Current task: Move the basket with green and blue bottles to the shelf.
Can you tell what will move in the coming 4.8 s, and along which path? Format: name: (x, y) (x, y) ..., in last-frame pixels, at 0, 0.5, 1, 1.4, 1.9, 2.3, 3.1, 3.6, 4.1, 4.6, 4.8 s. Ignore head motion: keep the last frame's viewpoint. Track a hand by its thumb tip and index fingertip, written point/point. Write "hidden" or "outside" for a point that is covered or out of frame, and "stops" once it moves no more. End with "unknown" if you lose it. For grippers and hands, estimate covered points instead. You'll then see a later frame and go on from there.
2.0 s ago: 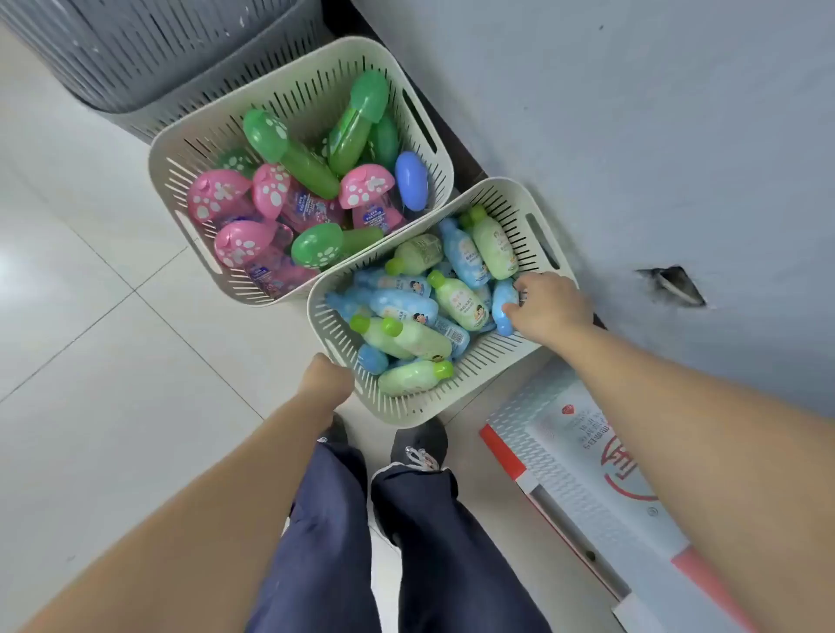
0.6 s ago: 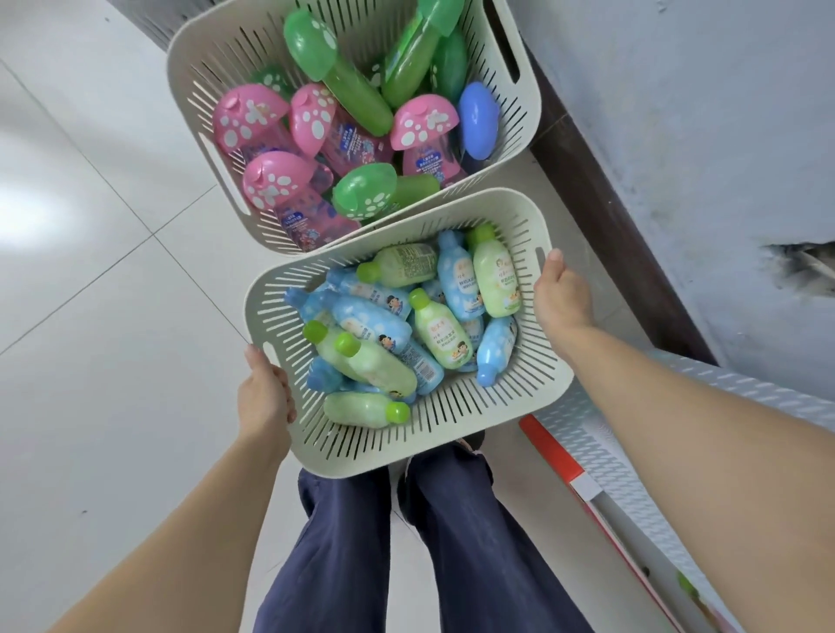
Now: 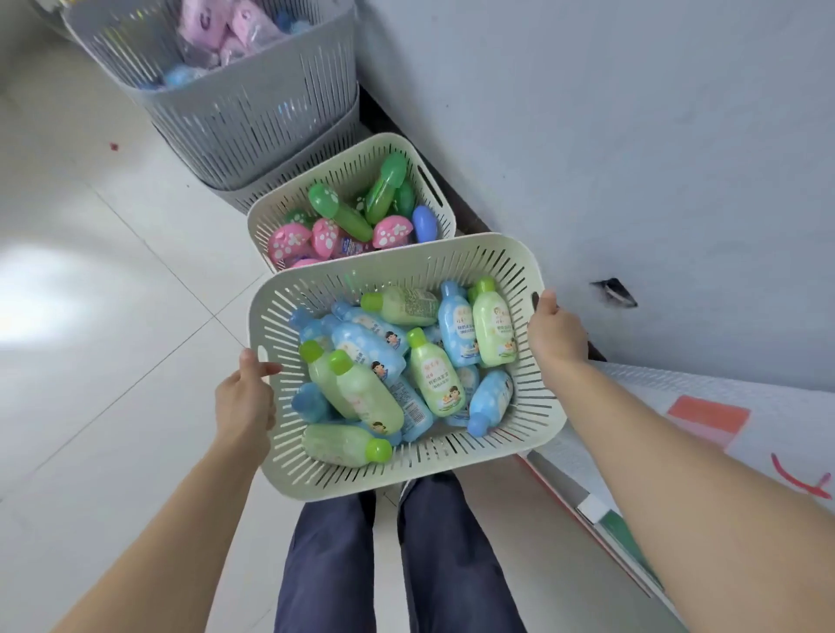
pale slotted basket of green and blue bottles: (404, 365) (373, 400) outside outside outside outside outside outside outside outside outside
light green bottle with green cap: (368, 395) (269, 455) outside outside outside outside outside outside outside outside outside
light green bottle with green cap: (327, 378) (180, 414) hidden hidden outside outside outside outside outside outside outside
light green bottle with green cap: (404, 305) (410, 286) outside outside outside outside outside outside outside outside outside
light blue bottle with cartoon label: (367, 350) (301, 354) outside outside outside outside outside outside outside outside outside
left hand: (245, 351)/(282, 368) outside/(77, 321) unknown
right hand: (553, 288)/(541, 315) (750, 359)/(643, 393) outside unknown

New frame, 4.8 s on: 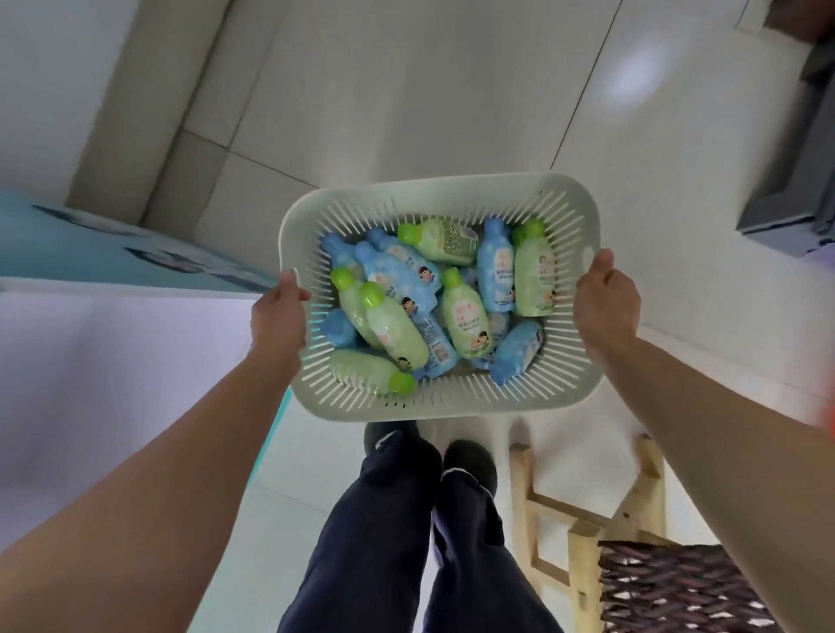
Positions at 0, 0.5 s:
pale slotted basket of green and blue bottles: (441, 299) (428, 311)
light green bottle with green cap: (442, 240) (429, 255)
left hand: (291, 270)/(311, 300) (301, 294)/(318, 314)
right hand: (615, 250)/(581, 282) (563, 275)/(537, 303)

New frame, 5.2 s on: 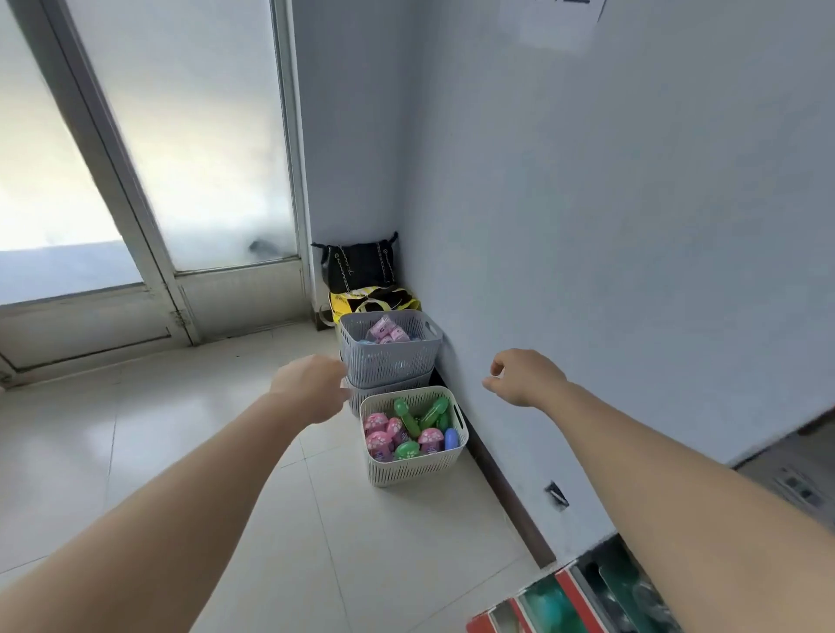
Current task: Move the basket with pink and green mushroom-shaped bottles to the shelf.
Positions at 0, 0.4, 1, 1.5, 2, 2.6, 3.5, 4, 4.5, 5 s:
pale slotted basket of mushroom-shaped bottles: (412, 435) (412, 435) (412, 435) (411, 422) (411, 426) (433, 380) (487, 335) (479, 407) outside outside
left hand: (351, 385)/(342, 373) (364, 341)/(357, 338) (383, 371)/(377, 374) (372, 422)/(362, 433) (362, 415)/(367, 430) (381, 347)/(382, 365) (441, 269)/(438, 283) (461, 299)/(449, 315) (514, 455)/(490, 476) outside
right hand: (488, 377)/(497, 376) (460, 337)/(468, 341) (458, 356)/(462, 361) (453, 405)/(462, 408) (458, 406)/(457, 421) (499, 376)/(490, 392) (600, 385)/(579, 399) (611, 548)/(589, 562) outside unknown

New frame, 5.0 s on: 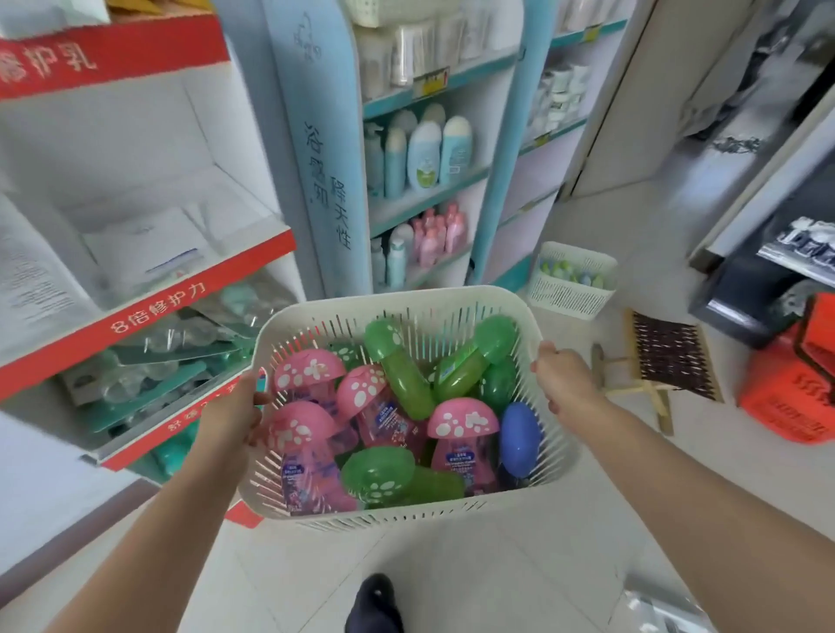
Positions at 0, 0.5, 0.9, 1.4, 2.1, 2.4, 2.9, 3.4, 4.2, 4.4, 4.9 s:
pale slotted basket of mushroom-shaped bottles: (407, 405) (509, 289) (551, 245) (550, 233) (540, 252) (535, 277) (514, 315) (499, 343) (484, 350) stops
left hand: (256, 372)/(269, 398) (416, 243)/(424, 263) (475, 212)/(485, 229) (489, 213)/(501, 228) (500, 252)/(517, 257) (502, 283)/(518, 285) (495, 330)/(508, 329) (481, 355)/(493, 355) (480, 348)/(476, 364) (490, 315)/(477, 323) (515, 278)/(503, 282)
right hand: (548, 341)/(535, 363) (620, 251)/(611, 270) (634, 203)/(622, 224) (608, 184)/(601, 202) (565, 197)/(565, 211) (550, 222)/(553, 236) (519, 261)/(523, 272) (505, 293)/(511, 299) (519, 281)/(523, 285) (531, 267)/(531, 267) (541, 282)/(542, 282)

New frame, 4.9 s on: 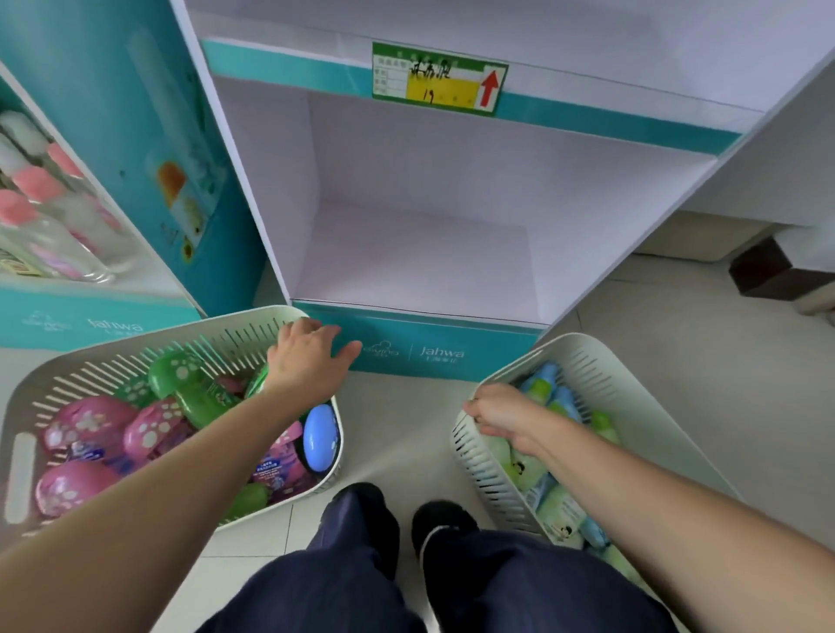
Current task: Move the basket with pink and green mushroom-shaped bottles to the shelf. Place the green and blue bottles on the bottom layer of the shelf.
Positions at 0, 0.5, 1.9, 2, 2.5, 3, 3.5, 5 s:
pale slotted basket of green and blue bottles: (581, 463) (544, 494) (529, 479) stops
light green bottle with green cap: hidden (491, 456) (491, 440) (497, 448) (538, 420) (528, 312) (507, 243) (526, 208)
light green bottle with green cap: hidden (476, 423) (455, 464) (458, 460) (497, 390) (473, 297) (456, 248) (464, 234)
light blue bottle with cartoon label: hidden (514, 428) (493, 458) stops
left hand: (356, 338)/(337, 323) (469, 392)/(470, 349) (454, 419)/(462, 411) (463, 426)/(467, 419) (514, 362)/(497, 347) (487, 257)/(468, 255) (470, 216)/(454, 213) (482, 206)/(466, 202)
right hand: (464, 411)/(466, 413) (432, 477)/(420, 464) (508, 393)/(500, 383) (504, 399)/(503, 392) (552, 389)/(549, 368) (542, 282)/(549, 267) (524, 213)/(527, 204) (497, 275)/(504, 256)

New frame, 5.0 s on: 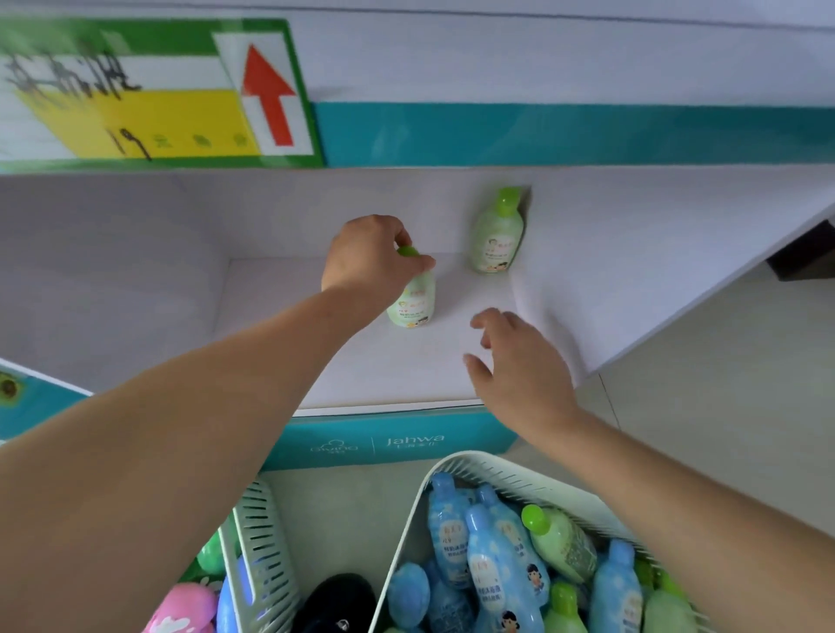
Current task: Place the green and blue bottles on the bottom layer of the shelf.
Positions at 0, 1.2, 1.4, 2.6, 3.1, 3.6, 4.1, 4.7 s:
light green bottle with green cap: (412, 294) (447, 241) stops
light green bottle with green cap: (562, 543) (562, 543) (562, 543) (562, 543) (532, 524) (579, 556) (548, 499) (485, 324)
light blue bottle with cartoon label: (500, 574) (500, 574) (500, 574) (496, 574) (486, 575) (499, 565) (450, 466) (382, 329)
left hand: (430, 254)/(408, 249) (476, 201)/(446, 194) (467, 209)/(445, 193) (522, 529)/(517, 514) (486, 541)/(492, 506) (522, 561)/(528, 536) (463, 465)/(476, 446) (365, 297)/(371, 279)
right hand: (466, 350)/(473, 318) (481, 376)/(486, 354) (482, 377)/(486, 355) (560, 546)/(556, 521) (529, 527)/(521, 490) (579, 532)/(585, 498) (584, 496)/(575, 464) (518, 297)/(518, 260)

